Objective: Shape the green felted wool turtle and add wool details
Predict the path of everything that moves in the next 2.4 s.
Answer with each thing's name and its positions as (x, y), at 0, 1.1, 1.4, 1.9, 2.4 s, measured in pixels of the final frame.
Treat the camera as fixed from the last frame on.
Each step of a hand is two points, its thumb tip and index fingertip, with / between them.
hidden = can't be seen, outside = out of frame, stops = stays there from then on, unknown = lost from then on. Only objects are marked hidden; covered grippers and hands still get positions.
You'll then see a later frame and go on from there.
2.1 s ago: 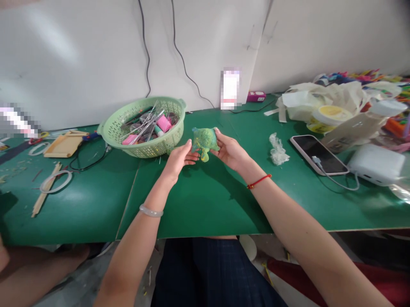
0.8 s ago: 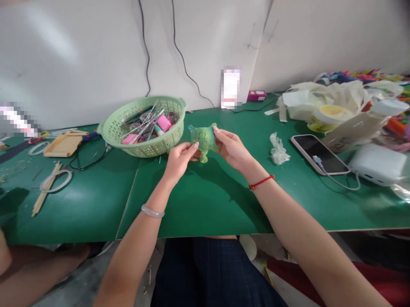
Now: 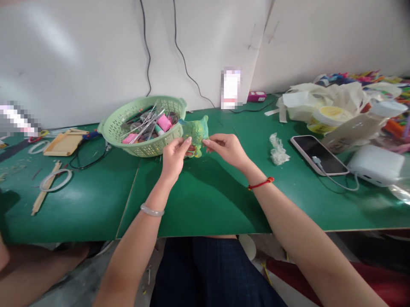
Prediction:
green felted wool turtle: (196, 133) (211, 142) (213, 138) (209, 141) (205, 141)
left hand: (195, 136)/(191, 145) (200, 138)/(202, 151) (202, 140)/(207, 157) (205, 147)/(202, 155) (202, 141)/(201, 151)
right hand: (202, 140)/(208, 152) (218, 128)/(220, 136) (220, 127)/(224, 137) (215, 130)/(220, 140) (212, 132)/(218, 143)

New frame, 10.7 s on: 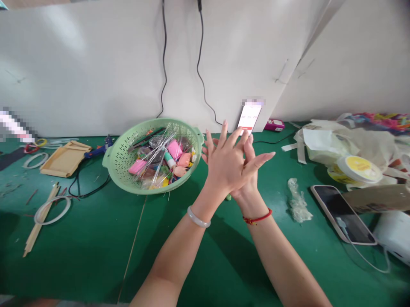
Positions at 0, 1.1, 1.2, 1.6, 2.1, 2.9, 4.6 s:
loose green wool clump: hidden (273, 158) (274, 157) (246, 152) (225, 149) (212, 160) (299, 203)
left hand: (268, 151)/(257, 130) (252, 145)/(244, 144) (252, 145)/(243, 145) (265, 159)/(253, 129) (228, 125)/(234, 131) (193, 118)/(205, 144) unknown
right hand: (249, 140)/(231, 124) (273, 135)/(275, 150) (273, 131)/(273, 148) (262, 125)/(238, 132) (254, 125)/(235, 120) (227, 134)/(212, 130) (346, 201)/(334, 187)

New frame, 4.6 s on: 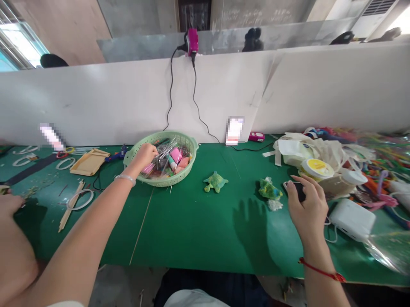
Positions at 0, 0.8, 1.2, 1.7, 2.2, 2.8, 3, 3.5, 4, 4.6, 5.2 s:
small plastic bag of dark wool: hidden hidden hidden (180, 134) (216, 169) (201, 178) (200, 178) (208, 174) (202, 178) stops
right hand: (289, 183)/(289, 177) (271, 193)/(268, 188) (267, 169)/(265, 158) (245, 142)/(241, 131) (217, 161)/(213, 162) (204, 176)/(208, 180) (204, 176)/(207, 184) (212, 171)/(215, 179) (205, 177)/(210, 183) stops

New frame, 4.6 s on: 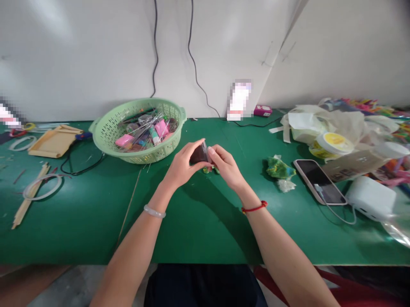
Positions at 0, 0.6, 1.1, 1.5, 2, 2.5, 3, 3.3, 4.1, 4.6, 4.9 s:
left hand: (211, 163)/(206, 140) (208, 162)/(204, 139) (210, 164)/(206, 140) (211, 165)/(208, 140) (210, 165)/(208, 141) (210, 167)/(213, 142) (214, 166)/(213, 141) (215, 166)/(213, 141) (214, 169)/(215, 143) (210, 156)/(209, 143) (211, 152)/(200, 160)
right hand: (207, 148)/(210, 160) (207, 149)/(209, 161) (208, 150)/(209, 159) (209, 148)/(210, 159) (207, 151)/(209, 159) (209, 150)/(212, 163) (211, 150)/(213, 161) (211, 149)/(213, 161) (208, 153)/(214, 163) (204, 152)/(208, 160) (205, 156)/(208, 164)

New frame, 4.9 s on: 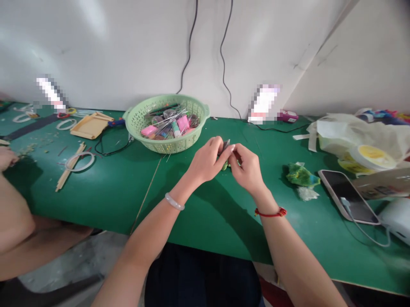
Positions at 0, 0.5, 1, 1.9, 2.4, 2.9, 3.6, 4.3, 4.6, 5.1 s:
left hand: (235, 146)/(221, 153) (225, 144)/(223, 153) (228, 144)/(225, 155) (228, 143)/(219, 155) (228, 144)/(220, 155) (233, 143)/(222, 156) (237, 145)/(223, 158) (239, 145)/(221, 157) (231, 142)/(220, 154) (232, 156)/(231, 141)
right hand: (228, 150)/(229, 158) (224, 151)/(226, 158) (227, 147)/(229, 156) (226, 153)/(227, 159) (226, 151)/(230, 159) (233, 144)/(232, 160) (234, 143)/(238, 159) (233, 144)/(234, 159) (234, 144)/(236, 159) (234, 144)/(239, 157)

